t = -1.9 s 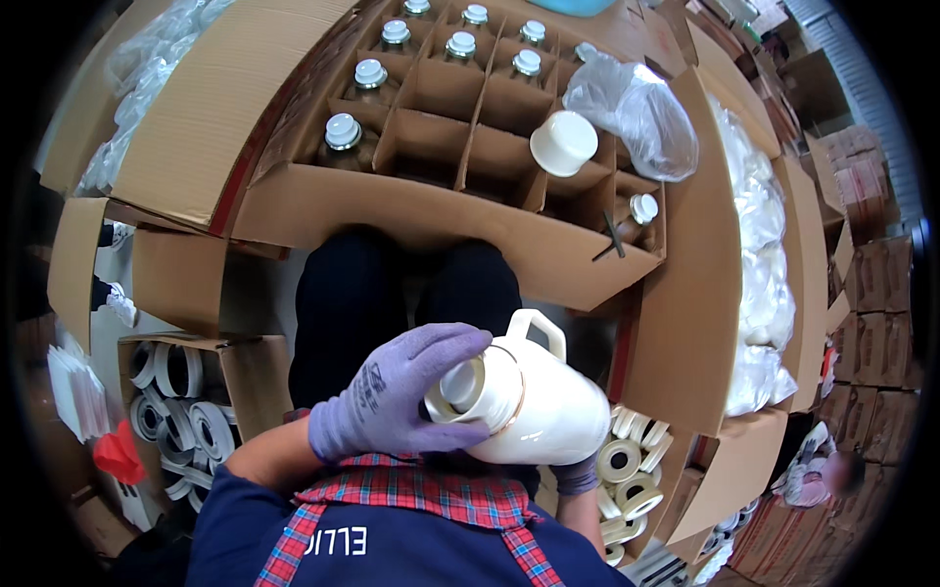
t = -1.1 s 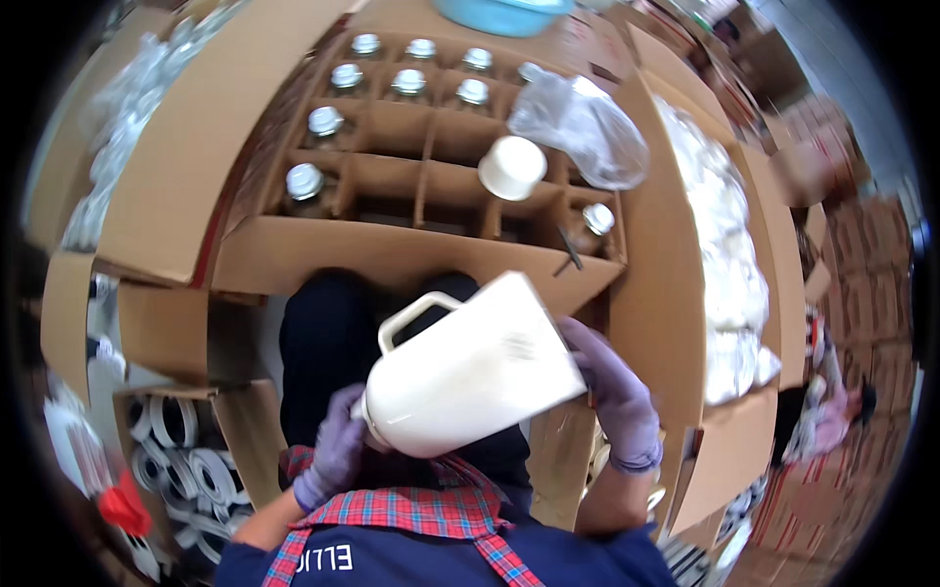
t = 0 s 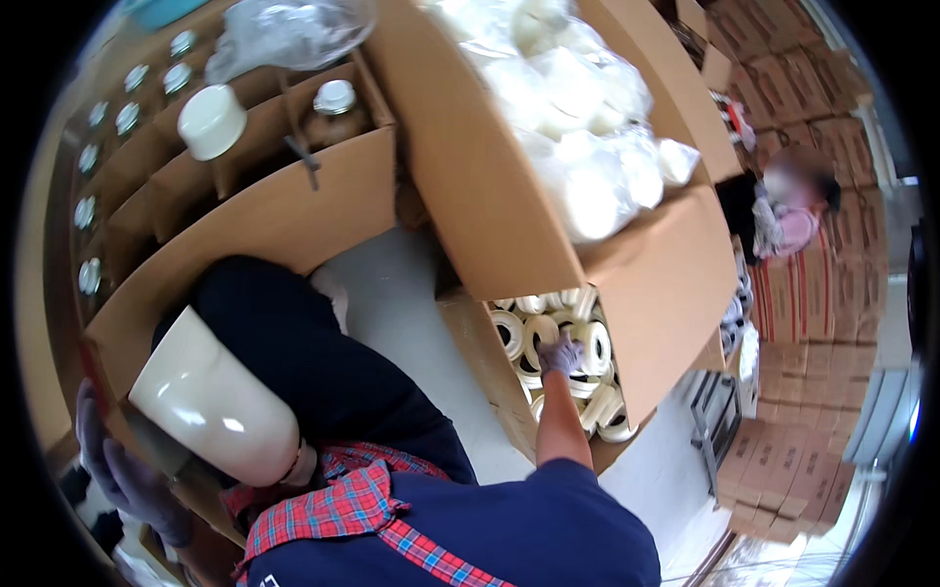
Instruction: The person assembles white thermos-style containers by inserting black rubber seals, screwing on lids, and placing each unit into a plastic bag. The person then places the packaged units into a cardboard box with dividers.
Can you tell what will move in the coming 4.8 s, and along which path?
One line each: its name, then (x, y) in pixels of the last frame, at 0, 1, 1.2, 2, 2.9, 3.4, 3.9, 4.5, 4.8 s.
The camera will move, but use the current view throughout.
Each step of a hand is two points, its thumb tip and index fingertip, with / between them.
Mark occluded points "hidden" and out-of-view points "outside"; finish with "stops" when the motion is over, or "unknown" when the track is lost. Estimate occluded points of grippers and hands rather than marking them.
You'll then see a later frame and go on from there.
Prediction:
white thermos jug with handle: (220, 404) (188, 449) (184, 443) (173, 412) (196, 409) (185, 396) (193, 396) (183, 427) (176, 484)
cream base cap with black center: hidden (103, 392) (97, 384) (142, 363) (151, 352) (157, 347) (163, 341) (148, 353) (155, 494)
left hand: (108, 446)/(87, 396) (161, 445)/(112, 387) (151, 437)/(106, 376) (126, 437)/(123, 348) (131, 358)/(130, 330) (135, 351)/(141, 318) (140, 340)/(146, 308) (125, 343)/(121, 299) (192, 363)/(208, 346)
right hand: (540, 341)/(563, 330) (118, 393)/(90, 351) (125, 390)/(85, 325) (175, 351)/(149, 319) (153, 372)/(135, 299) (185, 424)/(131, 362) (185, 455)/(120, 392) (122, 413)/(105, 292) (256, 550)/(190, 536)

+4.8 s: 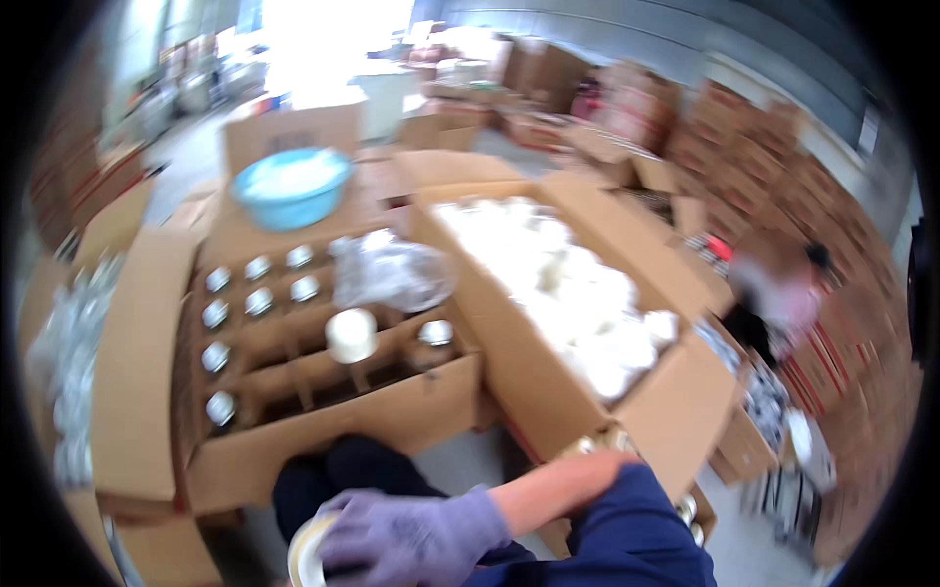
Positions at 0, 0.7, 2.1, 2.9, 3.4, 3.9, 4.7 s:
white thermos jug with handle: (316, 565) (423, 541) (418, 562) (420, 565) (422, 562) (352, 510) (355, 494)
cream base cap with black center: (316, 555) (453, 517) (466, 554) (470, 558) (481, 550) (311, 452) hidden
dark metal pronged key tool: (433, 372) (435, 372) (459, 548) (463, 548) (483, 525) (543, 299) (564, 194)
left hand: (344, 490)/(354, 484) (381, 549)/(377, 542) (384, 555)/(369, 543) (388, 567)/(357, 554) outside (329, 536)/(327, 541) (430, 313)/(420, 279)
right hand: outside (415, 365)/(435, 356) (500, 564)/(485, 561) (504, 562)/(485, 557) (481, 512)/(487, 512) (553, 293)/(542, 288) (571, 190)/(565, 186)

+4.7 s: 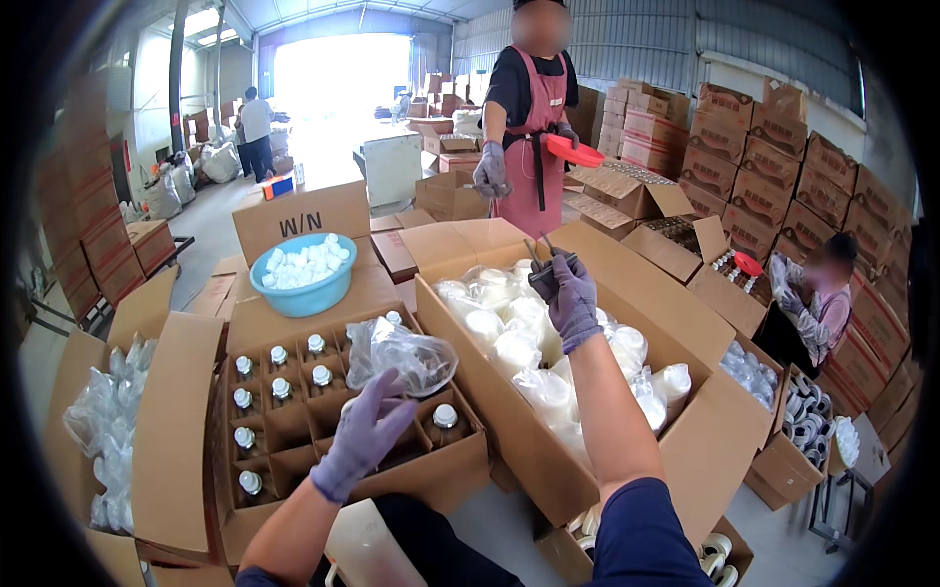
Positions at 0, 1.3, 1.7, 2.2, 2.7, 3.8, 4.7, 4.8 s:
white thermos jug with handle: (374, 550) (374, 550) (374, 550) (365, 560) outside outside (345, 562) (347, 562)
cream base cap with black center: hidden (337, 509) (337, 509) (332, 511) outside outside (293, 517) (296, 514)
dark metal pronged key tool: (543, 264) (258, 508) (278, 274) (301, 266) stops
steel pronged key tool: hidden (465, 482) (453, 514) (440, 489) outside outside (450, 439) (456, 428)
left hand: (409, 409)/(401, 376) (262, 512)/(253, 493) (267, 282)/(277, 289) outside/(322, 564) outside outside outside/(317, 585) outside/(315, 582)
right hand: (554, 256)/(548, 252) (491, 496)/(477, 468) (470, 506)/(454, 494) (440, 504)/(431, 498) outside outside (466, 429)/(468, 420) (460, 433)/(465, 421)

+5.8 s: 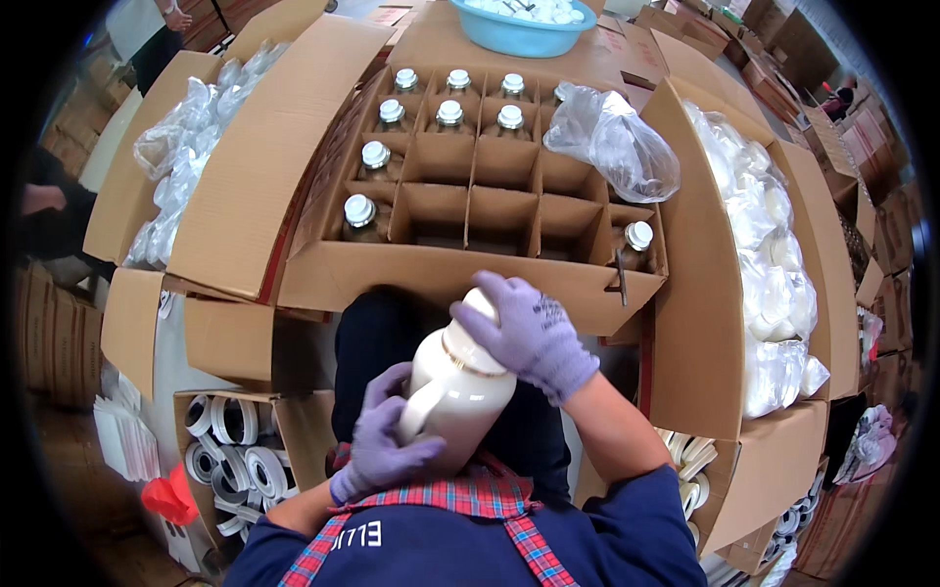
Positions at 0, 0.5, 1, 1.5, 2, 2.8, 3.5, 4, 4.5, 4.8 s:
white thermos jug with handle: (452, 399) (446, 386) (443, 389) (443, 389) (439, 409) (450, 384) (461, 407) (535, 375) (867, 261) (789, 267)
white cup lid: (477, 326) (436, 297) (444, 305) (444, 305) (412, 318) (449, 304) (455, 303) hidden hidden hidden
clear plastic bag: (614, 142) (614, 142) (556, 127) (456, 227) (411, 332) (453, 346) (458, 377) (550, 358) (869, 268) (800, 255)
left hand: (437, 438)/(427, 410) (427, 361)/(411, 284) (406, 245)/(416, 202) (367, 266)/(374, 260) (386, 422)/(379, 414) (397, 413)/(399, 407) (411, 409)/(416, 401) (415, 410)/(424, 397) (524, 359)/(539, 346) (560, 353)/(575, 344)
right hand: (464, 338)/(472, 285) (444, 286)/(437, 288) (561, 135)/(562, 126) (500, 272)/(495, 265) (482, 396)/(490, 386) (474, 473)/(468, 457) (465, 385)/(432, 370) (536, 328)/(533, 302) (863, 257)/(868, 233) (746, 235)/(747, 242)

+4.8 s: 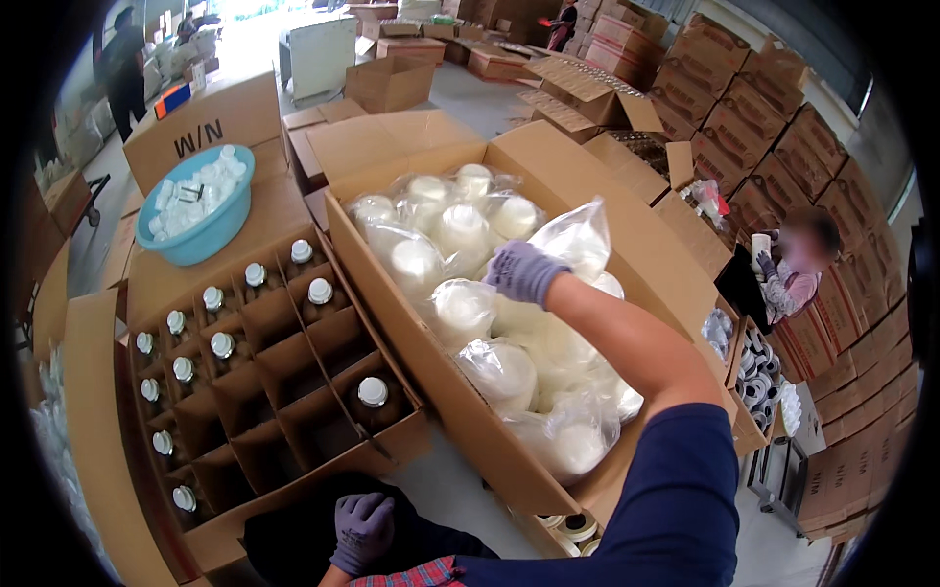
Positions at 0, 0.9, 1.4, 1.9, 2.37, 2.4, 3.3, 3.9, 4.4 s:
white thermos jug with handle: (558, 286) (519, 277) (519, 277) (519, 277) (519, 277) (519, 277) hidden hidden hidden
clear plastic bag: (567, 261) (519, 268) (519, 268) (519, 268) (519, 268) (519, 268) hidden hidden hidden
left hand: (389, 514)/(393, 503) (385, 513)/(388, 501) (386, 513)/(389, 502) (368, 520)/(372, 512) (363, 518)/(368, 511) (363, 518)/(368, 511) (394, 513)/(402, 500) stops
right hand: (500, 280)/(507, 282) (440, 300)/(449, 292) (423, 314)/(427, 306) (441, 283)/(443, 282) (419, 292)/(423, 291) (417, 293)/(419, 292) (504, 246)/(516, 236) (533, 249)/(543, 247) (546, 217)/(551, 215)

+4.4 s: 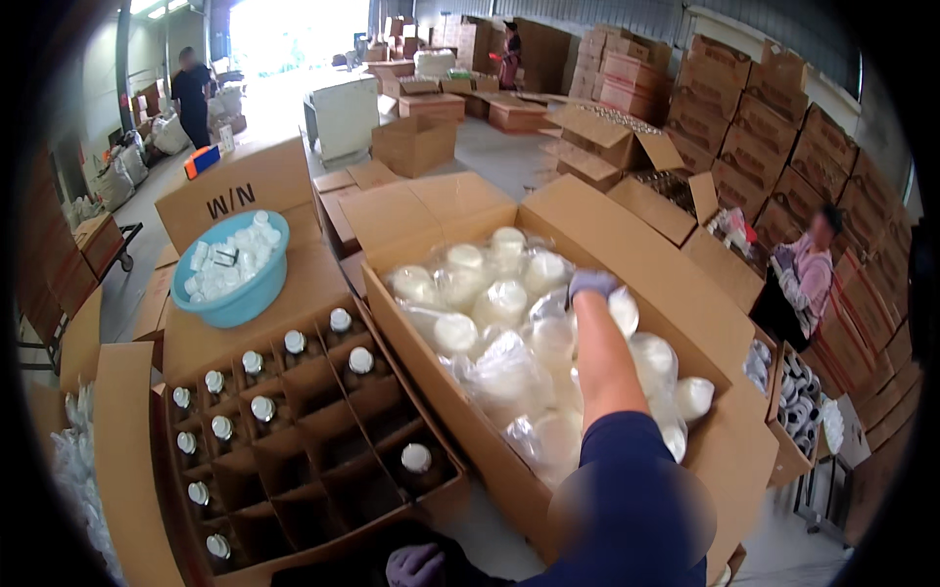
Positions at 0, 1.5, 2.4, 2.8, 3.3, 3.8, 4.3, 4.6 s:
clear plastic bag: hidden (322, 583) (281, 446) stops
white cup lid: hidden outside outside (300, 480) (301, 495) stops
silver glass vacuum liner: (222, 550) (222, 550) (222, 550) (222, 550) (225, 542) (247, 580) outside outside
left hand: (438, 568)/(443, 555) outside outside outside outside (247, 578)/(224, 533) outside/(294, 586) outside
right hand: (577, 271)/(582, 269) (409, 525)/(390, 491) outside/(387, 571) (291, 465)/(284, 418) (225, 538)/(212, 515) (237, 573)/(206, 515) outside outside

